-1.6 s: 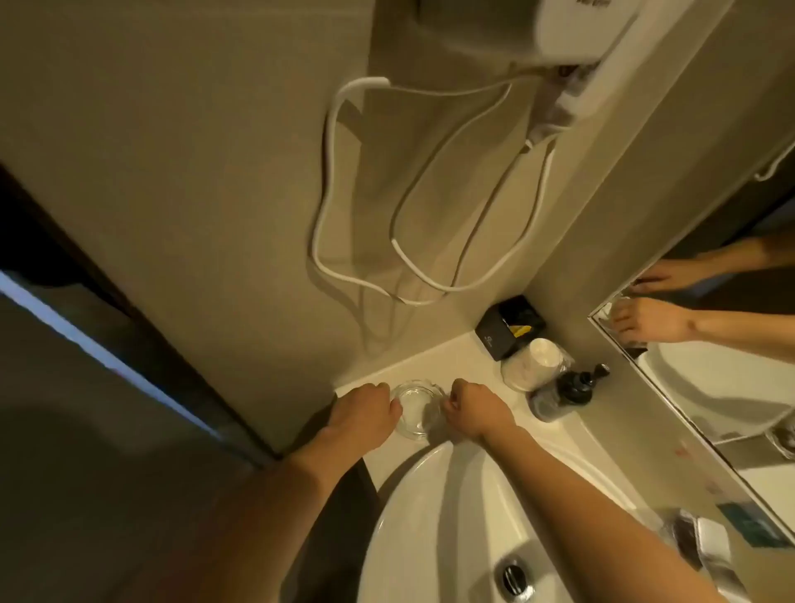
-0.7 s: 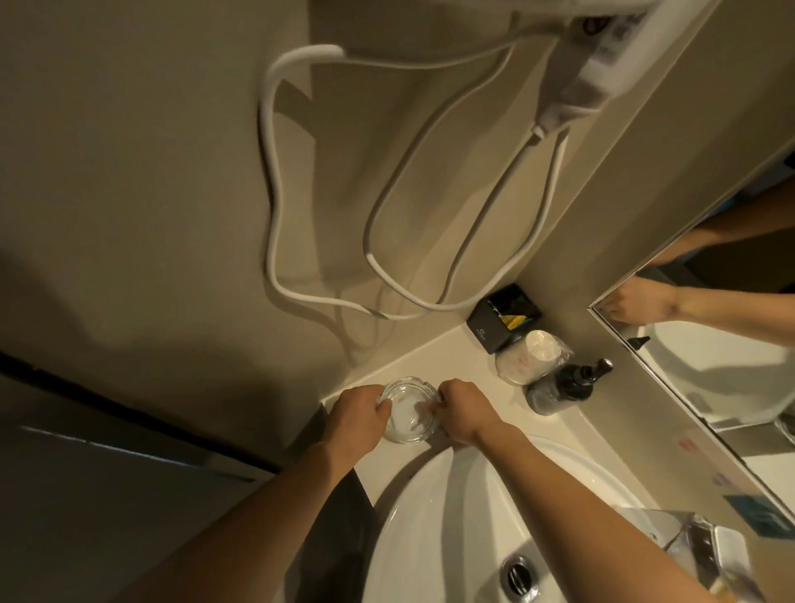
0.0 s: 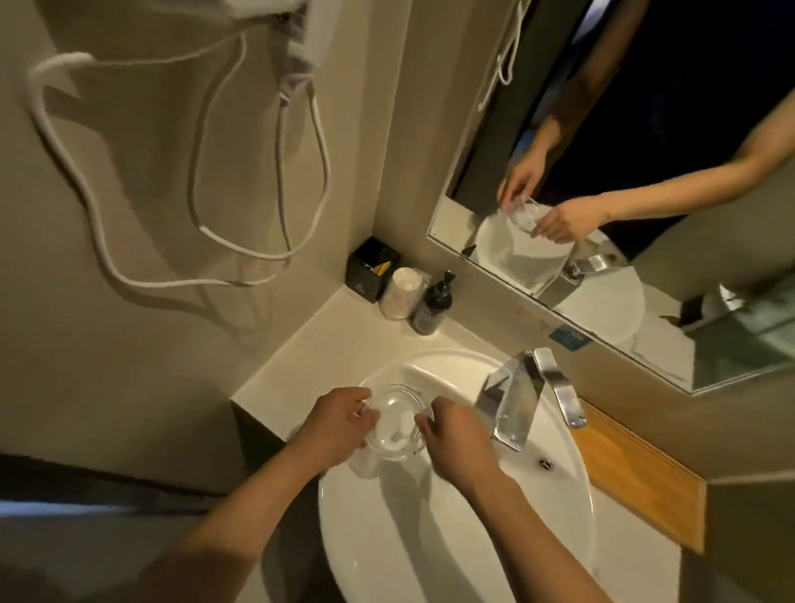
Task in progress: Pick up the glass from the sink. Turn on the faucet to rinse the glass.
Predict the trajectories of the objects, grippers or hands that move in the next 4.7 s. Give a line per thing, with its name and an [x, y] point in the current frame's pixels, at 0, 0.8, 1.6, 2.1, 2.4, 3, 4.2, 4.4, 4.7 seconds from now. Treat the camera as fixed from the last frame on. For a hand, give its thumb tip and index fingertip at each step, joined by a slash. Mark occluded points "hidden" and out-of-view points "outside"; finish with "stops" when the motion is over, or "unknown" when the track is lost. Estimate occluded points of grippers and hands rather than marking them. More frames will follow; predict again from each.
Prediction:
clear round glass dish: [396, 421] [476, 480] [479, 465] [475, 466] [468, 470] [468, 468] [476, 465] [470, 469] [464, 474]
chrome faucet lever: [560, 388] [552, 381] [554, 367] stops
left hand: [373, 408]/[371, 392] [445, 465]/[446, 479] [451, 451]/[454, 465] [451, 452]/[454, 447] [459, 444]/[468, 425] [456, 442]/[464, 428] [467, 442]/[475, 428] [467, 442]/[480, 425] [463, 453]/[467, 440]
right hand: [418, 411]/[435, 427] [572, 423]/[592, 416] [559, 382]/[582, 408] [492, 474]/[491, 466] [493, 464]/[487, 454] [493, 457]/[488, 444] [495, 462]/[492, 454] [490, 458]/[488, 447] [483, 461]/[480, 453]

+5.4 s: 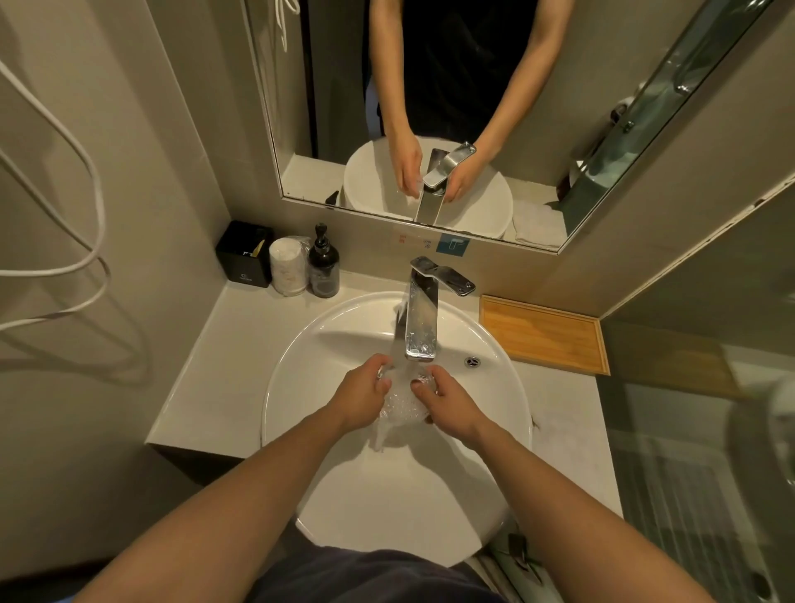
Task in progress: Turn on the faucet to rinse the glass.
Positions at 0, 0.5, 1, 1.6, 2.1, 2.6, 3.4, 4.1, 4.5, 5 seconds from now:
left hand: [387, 377]/[391, 365] [385, 381]/[391, 368] [389, 385]/[394, 370] [392, 393]/[397, 374] [399, 395]/[407, 372] [403, 405]/[410, 373] [407, 394]/[404, 367] [402, 380]/[395, 369] [406, 387]/[398, 370] [402, 378]/[395, 370]
right hand: [416, 382]/[414, 376] [418, 385]/[416, 379] [417, 389]/[416, 381] [429, 390]/[414, 373] [417, 392]/[409, 375] [405, 397]/[407, 368] [407, 390]/[411, 375] [406, 390]/[409, 366] [407, 392]/[411, 363] [409, 400]/[414, 363]

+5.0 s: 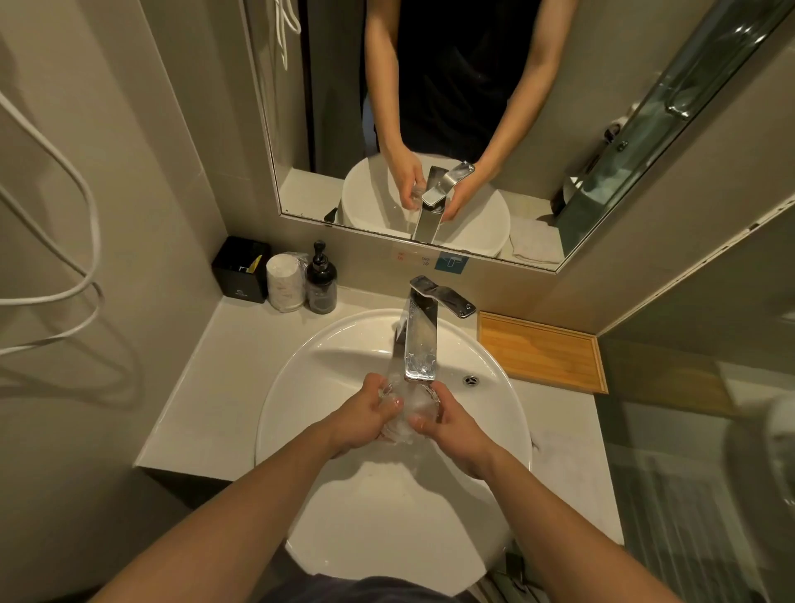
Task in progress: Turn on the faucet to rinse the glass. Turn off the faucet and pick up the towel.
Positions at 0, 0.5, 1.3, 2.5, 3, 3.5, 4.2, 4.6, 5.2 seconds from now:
clear round glass dish: [407, 409] [405, 414] [410, 413] [403, 420] [405, 414] [402, 427] [413, 439] [439, 456] [539, 460]
left hand: [400, 400]/[393, 390] [400, 411]/[391, 400] [408, 405]/[393, 404] [395, 419]/[397, 405] [397, 415]/[398, 398] [393, 429]/[395, 408] [401, 443]/[407, 410] [424, 464]/[428, 435] [504, 457]/[503, 431]
right hand: [407, 421]/[412, 383] [407, 412]/[412, 392] [410, 415]/[413, 379] [467, 349]/[465, 307] [449, 347]/[455, 296] [417, 421]/[432, 392] [430, 437]/[430, 421] [469, 441]/[460, 443] [566, 474]/[562, 449]

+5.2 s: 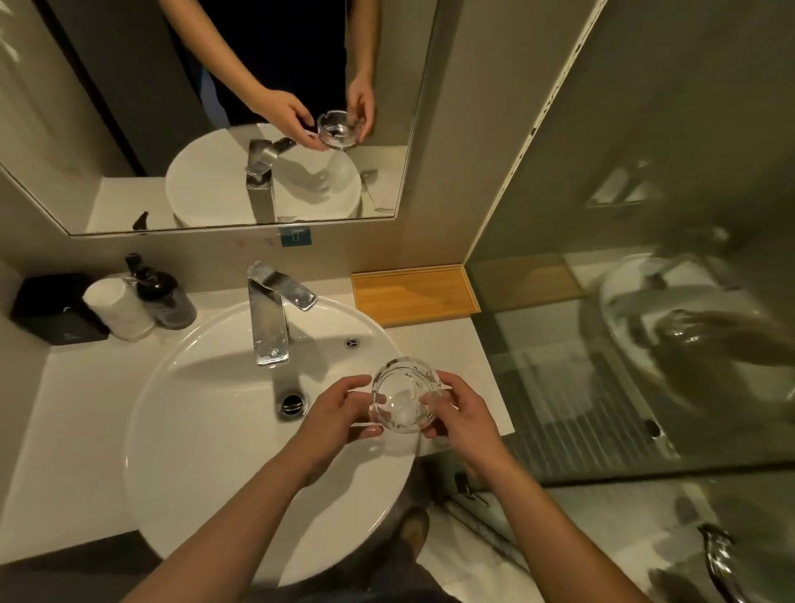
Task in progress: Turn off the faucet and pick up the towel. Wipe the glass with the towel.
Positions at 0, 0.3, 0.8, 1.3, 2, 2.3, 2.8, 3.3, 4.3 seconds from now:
clear round glass dish: [406, 394] [424, 389] [410, 379] [412, 371] [410, 365] [413, 356] [413, 350] [413, 347] [414, 355]
small white towel: [484, 398] [484, 398] [459, 401] [472, 380] [416, 355] [423, 349] [423, 343] [425, 341] [421, 347]
left hand: [373, 404]/[372, 380] [403, 396]/[406, 392] [388, 382]/[389, 374] [391, 372]/[388, 364] [398, 366]/[396, 355] [398, 364]/[392, 349] [397, 360]/[394, 345] [401, 364]/[392, 346] [391, 323]/[412, 331]
right hand: [430, 398]/[424, 377] [454, 387]/[445, 372] [442, 404]/[443, 374] [487, 369]/[479, 348] [438, 368]/[425, 350] [428, 363]/[409, 355] [416, 353]/[405, 330] [413, 345]/[422, 313] [419, 336]/[415, 319]

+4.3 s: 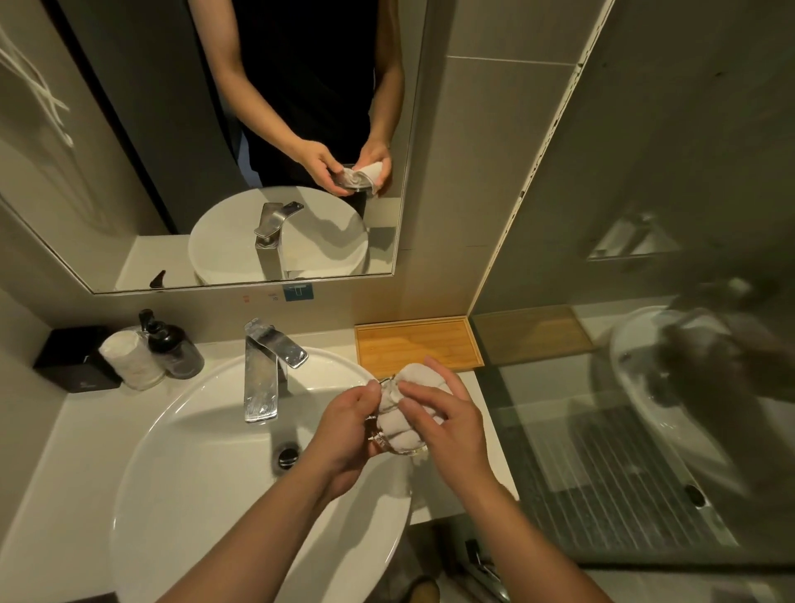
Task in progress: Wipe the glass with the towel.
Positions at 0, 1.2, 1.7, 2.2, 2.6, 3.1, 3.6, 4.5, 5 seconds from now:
clear round glass dish: [400, 416] [402, 424] [411, 419] [420, 414] [410, 421] [415, 417] [424, 399] [423, 386] [436, 374]
small white towel: [412, 405] [415, 409] [430, 410] [434, 405] [425, 404] [432, 401] [442, 389] [441, 374] [450, 354]
left hand: [377, 383]/[400, 391] [389, 391]/[407, 400] [393, 382]/[411, 393] [391, 399]/[416, 398] [400, 380]/[418, 395] [402, 372]/[420, 388] [402, 385]/[421, 384] [397, 372]/[424, 370] [456, 406]/[451, 396]
right hand: [403, 398]/[398, 380] [406, 406]/[402, 388] [426, 406]/[425, 388] [431, 399]/[432, 384] [417, 410]/[415, 387] [427, 406]/[426, 383] [435, 389]/[440, 369] [443, 374]/[453, 352] [457, 351]/[454, 336]

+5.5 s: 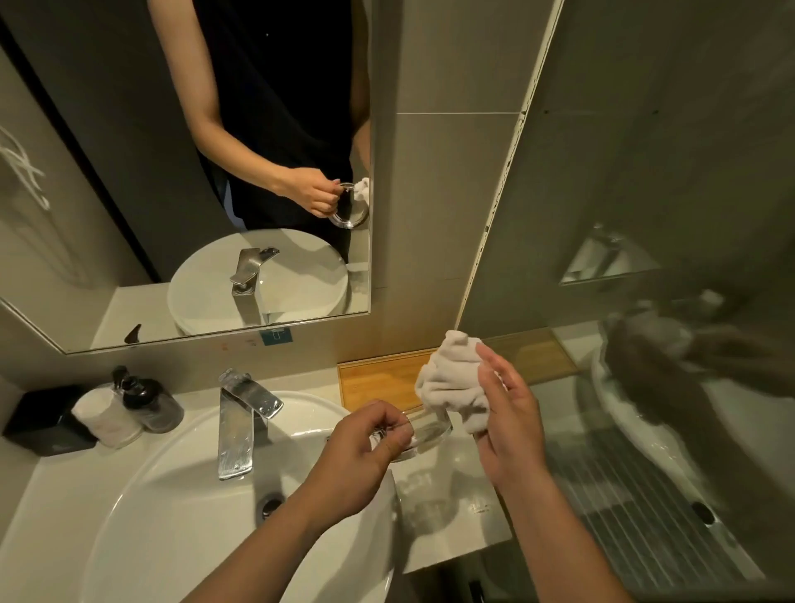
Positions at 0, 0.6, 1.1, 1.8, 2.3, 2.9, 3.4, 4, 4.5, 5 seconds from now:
clear round glass dish: [419, 431] [420, 432] [433, 425] [423, 439] [438, 439] [439, 436] [452, 412] [437, 397] [464, 399] [428, 375]
small white towel: [452, 379] [439, 385] [440, 396] [442, 410] [450, 390] [452, 392] [459, 395] [448, 423] [456, 409] [427, 446]
left hand: [408, 430]/[409, 437] [409, 414]/[409, 428] [416, 425]/[416, 434] [421, 423]/[418, 434] [439, 416]/[439, 435] [443, 411]/[445, 424] [440, 418]/[449, 423] [437, 421]/[437, 425] [454, 417]/[451, 420] [428, 397]/[423, 402]
right hand: [482, 365]/[478, 346] [456, 389]/[447, 352] [477, 372]/[439, 366] [440, 410]/[430, 375] [458, 391]/[459, 362] [460, 386]/[458, 359] [488, 380]/[433, 369] [467, 389]/[415, 387] [472, 380]/[428, 371] [452, 391]/[395, 393]

